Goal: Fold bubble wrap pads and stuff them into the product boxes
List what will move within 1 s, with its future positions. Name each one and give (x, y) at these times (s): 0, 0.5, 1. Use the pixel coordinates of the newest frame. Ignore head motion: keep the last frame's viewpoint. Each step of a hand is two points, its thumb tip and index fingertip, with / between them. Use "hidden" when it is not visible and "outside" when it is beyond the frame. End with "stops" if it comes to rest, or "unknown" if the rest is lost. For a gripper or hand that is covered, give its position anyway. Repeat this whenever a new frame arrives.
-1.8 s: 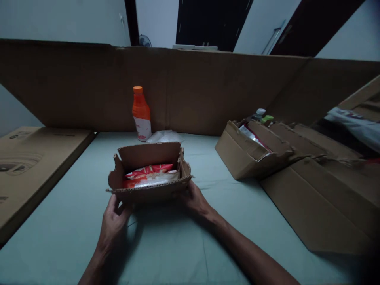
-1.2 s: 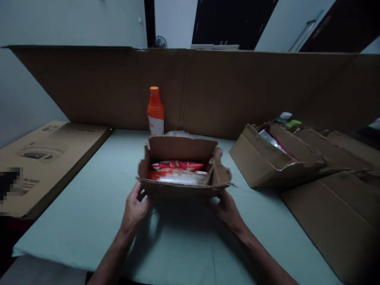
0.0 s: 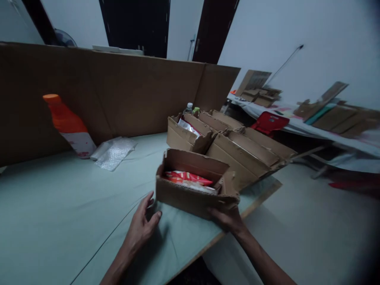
left hand: (159, 210)/(153, 193) (160, 230)/(161, 217) (157, 233)/(159, 221)

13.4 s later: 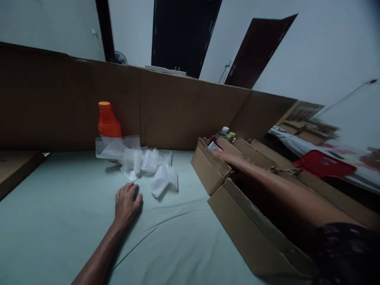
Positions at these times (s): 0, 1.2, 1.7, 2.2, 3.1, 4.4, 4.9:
open cardboard box with red snack packets: (258, 234) (258, 234) (258, 234) (257, 223) (137, 231) (138, 208) (138, 208)
curled bubble wrap piece: (164, 180) (167, 184) (151, 150) stops
left hand: (138, 194)/(137, 187) (136, 193)/(138, 186) (136, 194)/(139, 190) (135, 193)/(136, 188) outside/(81, 265) unknown
right hand: (207, 158)/(207, 159) (163, 173)/(165, 168) (146, 171)/(145, 167) (261, 230)/(259, 220) (208, 247)/(199, 225) (169, 167)/(163, 166) (142, 161)/(140, 155)

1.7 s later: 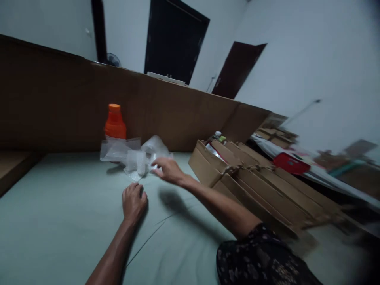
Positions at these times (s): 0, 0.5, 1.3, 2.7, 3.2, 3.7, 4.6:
open cardboard box with red snack packets: (249, 207) (249, 209) (152, 225) (152, 202) (152, 202) (146, 206) (150, 202)
long bubble wrap strip: (137, 162) (137, 162) (137, 162) (137, 162) (141, 163) (190, 182) (190, 249)
left hand: (141, 193)/(144, 189) (141, 192)/(141, 187) (109, 279)/(99, 262) unknown
right hand: (153, 170)/(152, 166) (253, 213)/(250, 206) (217, 228)/(209, 211) (173, 165)/(168, 165) (145, 161)/(143, 155) (191, 193)/(191, 196) (204, 277)/(189, 263)

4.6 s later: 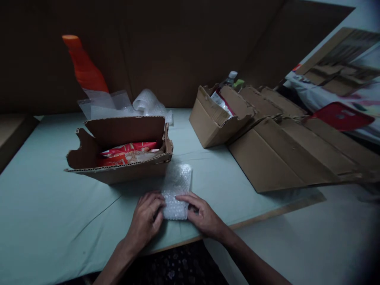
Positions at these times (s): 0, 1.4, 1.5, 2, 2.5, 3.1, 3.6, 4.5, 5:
long bubble wrap strip: (176, 192) (188, 189) (188, 184) (188, 178) (191, 175) (188, 179) (185, 178) (190, 184) (189, 182)
left hand: (159, 208)/(166, 207) (179, 225)/(189, 227) (181, 223)/(190, 226) (178, 200)/(183, 190) (185, 193)/(191, 186) (181, 202)/(190, 197) (180, 200)/(184, 190) (180, 196)/(187, 193) (188, 202)/(188, 194)
right hand: (184, 212)/(173, 201) (210, 179)/(206, 166) (213, 191)/(207, 177) (203, 197)/(196, 188) (209, 198)/(207, 186) (200, 198)/(195, 195) (196, 203)/(192, 194) (204, 194)/(200, 188) (197, 199)/(193, 194)

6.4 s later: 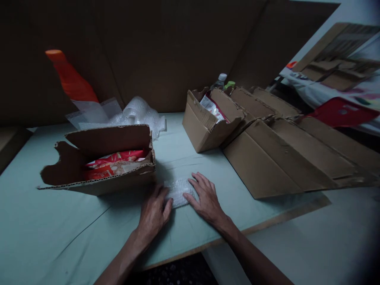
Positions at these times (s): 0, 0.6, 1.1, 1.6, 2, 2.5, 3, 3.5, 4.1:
long bubble wrap strip: (178, 193) (179, 199) (179, 202) (178, 205) (176, 207) (172, 210) (165, 214) (160, 213) (154, 212)
left hand: (169, 198)/(171, 190) (168, 202)/(166, 183) (170, 207)/(172, 200) (167, 208)/(172, 203) (165, 209)/(169, 206) (161, 211)/(165, 209) (153, 213)/(157, 210) (149, 212)/(154, 207) (126, 202)/(129, 195)
right hand: (185, 192)/(186, 180) (186, 198)/(186, 179) (186, 199)/(183, 185) (185, 202)/(182, 184) (183, 204)/(179, 186) (177, 208)/(176, 200) (169, 212)/(169, 206) (164, 210)/(165, 205) (160, 211)/(158, 204)

